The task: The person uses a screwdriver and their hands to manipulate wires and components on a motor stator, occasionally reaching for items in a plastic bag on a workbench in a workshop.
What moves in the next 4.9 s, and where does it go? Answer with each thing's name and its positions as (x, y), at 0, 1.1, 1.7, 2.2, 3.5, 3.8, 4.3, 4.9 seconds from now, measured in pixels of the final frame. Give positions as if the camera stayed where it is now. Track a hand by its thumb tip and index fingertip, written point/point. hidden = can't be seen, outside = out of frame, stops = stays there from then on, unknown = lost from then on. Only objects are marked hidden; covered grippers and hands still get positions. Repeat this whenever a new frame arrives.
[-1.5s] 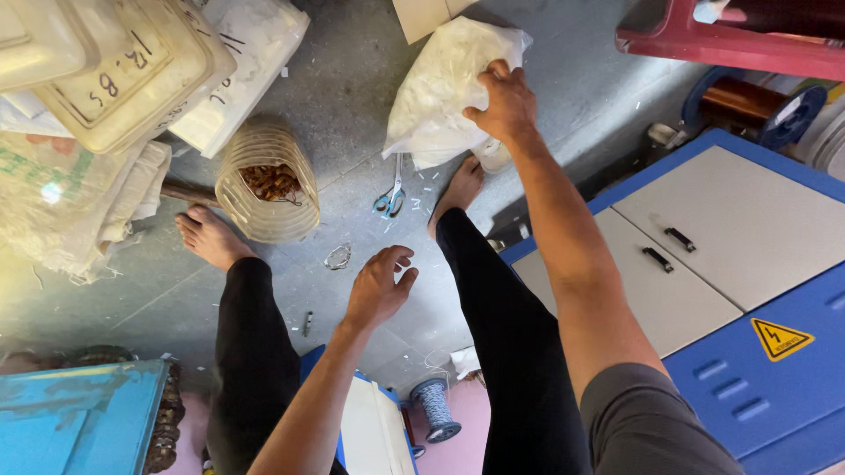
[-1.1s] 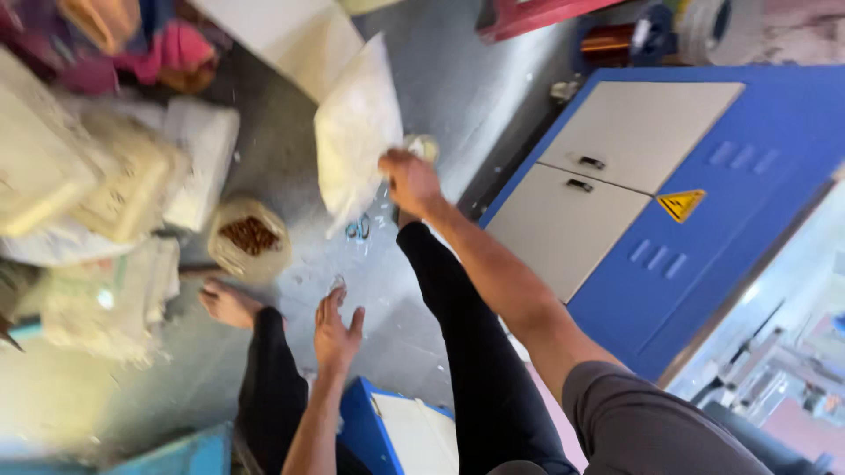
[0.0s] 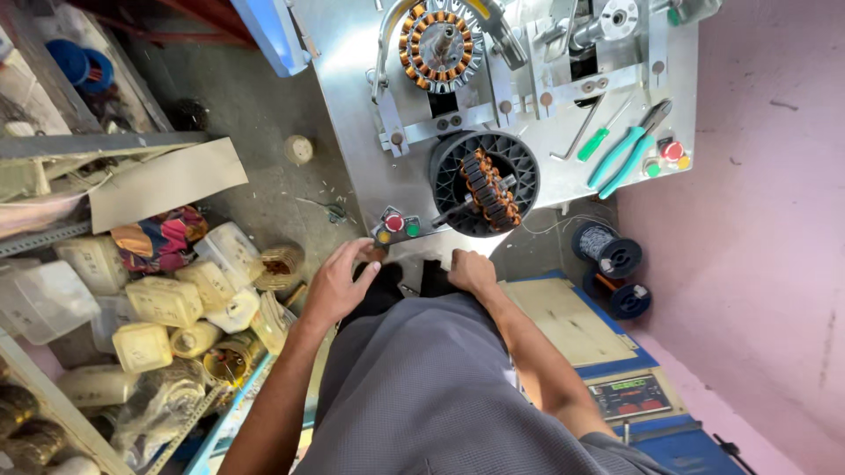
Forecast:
translucent white plastic bag: (446, 247) (721, 264) (619, 172) (656, 204) (640, 193) (601, 186) (625, 191) (625, 191)
green-handled screwdriver: (601, 135) (601, 135) (601, 135) (601, 193) (556, 274) (535, 285) (551, 280) (573, 226)
dark copper-wound motor stator with shaft: (487, 190) (487, 190) (487, 190) (487, 190) (487, 190) (487, 190) (487, 190) (449, 196)
left hand: (376, 263)/(369, 241) (352, 197)/(344, 177) (534, 248)/(542, 239) (546, 216)/(546, 197) (503, 269)/(492, 269) (493, 272)/(486, 269) (501, 265)/(496, 258) (487, 252)/(456, 173)
right hand: (455, 267)/(455, 264) (781, 332)/(814, 323) (576, 220)/(582, 207) (682, 228)/(709, 225) (611, 182)/(596, 197) (671, 166)/(644, 178) (645, 195)/(641, 200) (542, 208)/(554, 196)

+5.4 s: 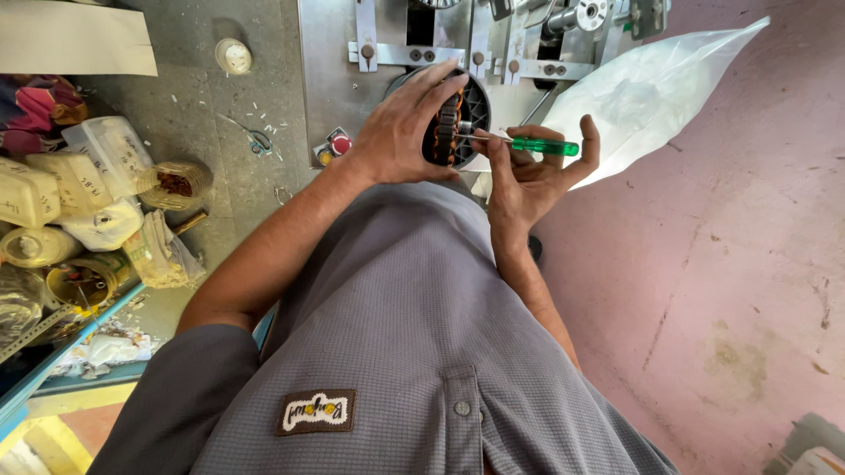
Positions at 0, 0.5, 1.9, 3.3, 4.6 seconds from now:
green-handled screwdriver: (524, 144) (519, 172) (542, 130) (701, 128) hidden
dark copper-wound motor stator with shaft: (446, 128) (461, 133) (460, 138) (457, 137) (415, 137)
left hand: (458, 173)/(463, 75) (451, 136)/(479, 112) (455, 135)/(473, 120) (462, 126)/(478, 111) (407, 108)/(416, 86)
right hand: (499, 141)/(578, 122) (497, 160)/(553, 174) (513, 124)/(575, 110) (688, 118)/(671, 107) (598, 137)/(592, 131)

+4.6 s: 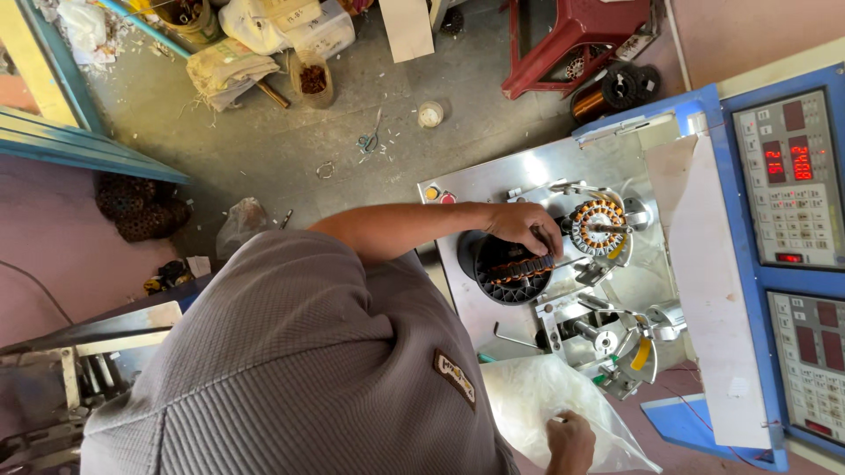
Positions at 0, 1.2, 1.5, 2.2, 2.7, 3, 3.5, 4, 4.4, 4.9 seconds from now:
green-handled screwdriver: hidden (570, 380) (556, 382) (541, 347) (546, 367) (545, 361) (545, 360) (540, 356) (549, 350) (575, 362)
dark copper-wound motor stator with shaft: (518, 269) (599, 310) (599, 310) (599, 310) (599, 310) (599, 310) (573, 305) (569, 308) (563, 309) (560, 308)
small white insulation strip: hidden (578, 332) (563, 341) (558, 329) (555, 320) stops
left hand: (542, 256)/(559, 257) (570, 338)/(578, 326) (558, 337)/(561, 330) (547, 308)/(557, 314) (556, 317)/(565, 316) (558, 314)/(564, 313) (550, 304)/(590, 304) (547, 301)/(591, 310) (553, 305)/(584, 312) (544, 305)/(580, 310)
right hand: (556, 420)/(556, 413) (577, 344)/(586, 344) (558, 348)/(568, 349) (552, 325)/(560, 326) (551, 330)/(558, 330) (554, 324)/(565, 327) stops

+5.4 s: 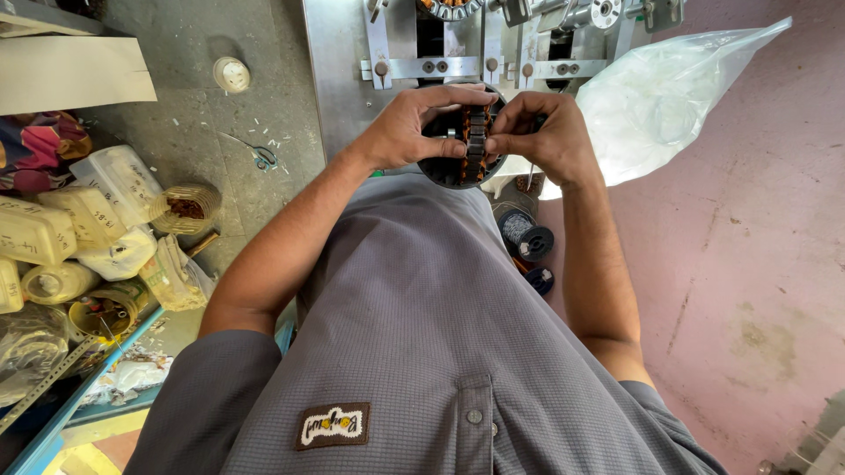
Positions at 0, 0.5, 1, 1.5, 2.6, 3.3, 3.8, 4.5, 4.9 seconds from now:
green-handled screwdriver: (536, 135) (554, 147) (562, 160) (529, 184) (597, 143) (581, 88) (523, 35) hidden hidden
left hand: (466, 155)/(486, 101) (480, 194)/(490, 75) (475, 186)/(491, 91) (464, 145)/(492, 116) (467, 148)/(490, 127) stops
right hand: (488, 143)/(499, 129) (561, 140)/(586, 102) (562, 153)/(589, 145) (506, 170)/(558, 195) (571, 130)/(636, 141) (569, 74)/(617, 69) outside outside outside

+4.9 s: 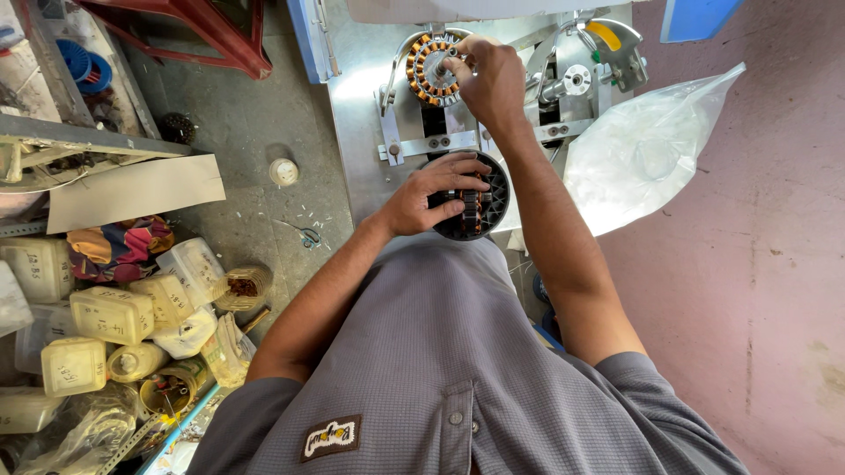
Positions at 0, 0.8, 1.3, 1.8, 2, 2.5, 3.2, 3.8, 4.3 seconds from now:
green-handled screwdriver: hidden (572, 154) (540, 186) (527, 168) (520, 159) (496, 207) (648, 156) (661, 191) hidden
left hand: (466, 208)/(485, 187) (466, 208)/(486, 188) (462, 194)/(482, 168) (465, 197)/(482, 170) (465, 198)/(481, 173) (466, 195)/(482, 172) stops
right hand: (447, 60)/(457, 52) (589, 140)/(596, 138) (513, 188)/(579, 160) (496, 179)/(554, 133) (492, 177)/(537, 123) (486, 200)/(511, 190) (648, 157)/(641, 149) (637, 162)/(641, 153) (633, 168)/(632, 165)

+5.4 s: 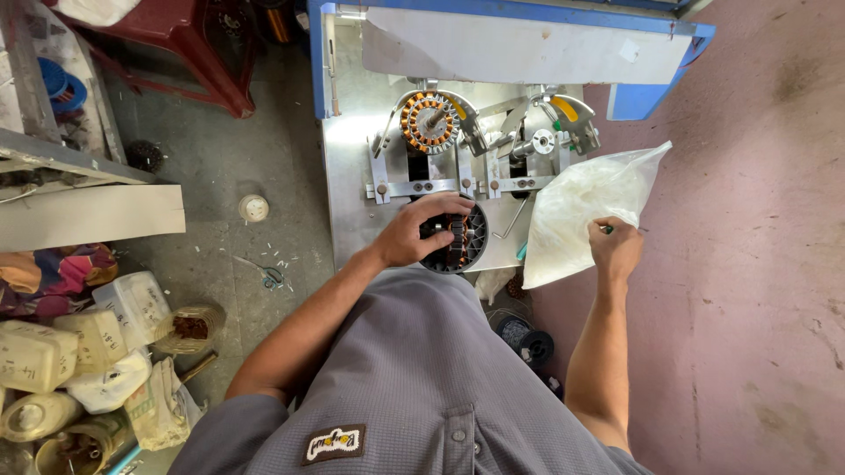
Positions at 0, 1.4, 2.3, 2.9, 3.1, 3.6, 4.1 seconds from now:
green-handled screwdriver: (623, 230) (500, 247) (501, 254) (495, 267) (490, 268) (479, 268) (486, 238)
left hand: (454, 236)/(468, 212) (466, 233)/(464, 225) (461, 236)/(462, 227) (440, 245)/(463, 212) (441, 246)/(463, 220) (447, 243)/(463, 227) (449, 243)/(463, 229)
right hand: (597, 225)/(598, 221) (477, 232)/(482, 226) (471, 238)/(477, 229) (469, 251)/(476, 244) (466, 251)/(473, 245) (463, 249)/(467, 245) (467, 248)/(466, 238)

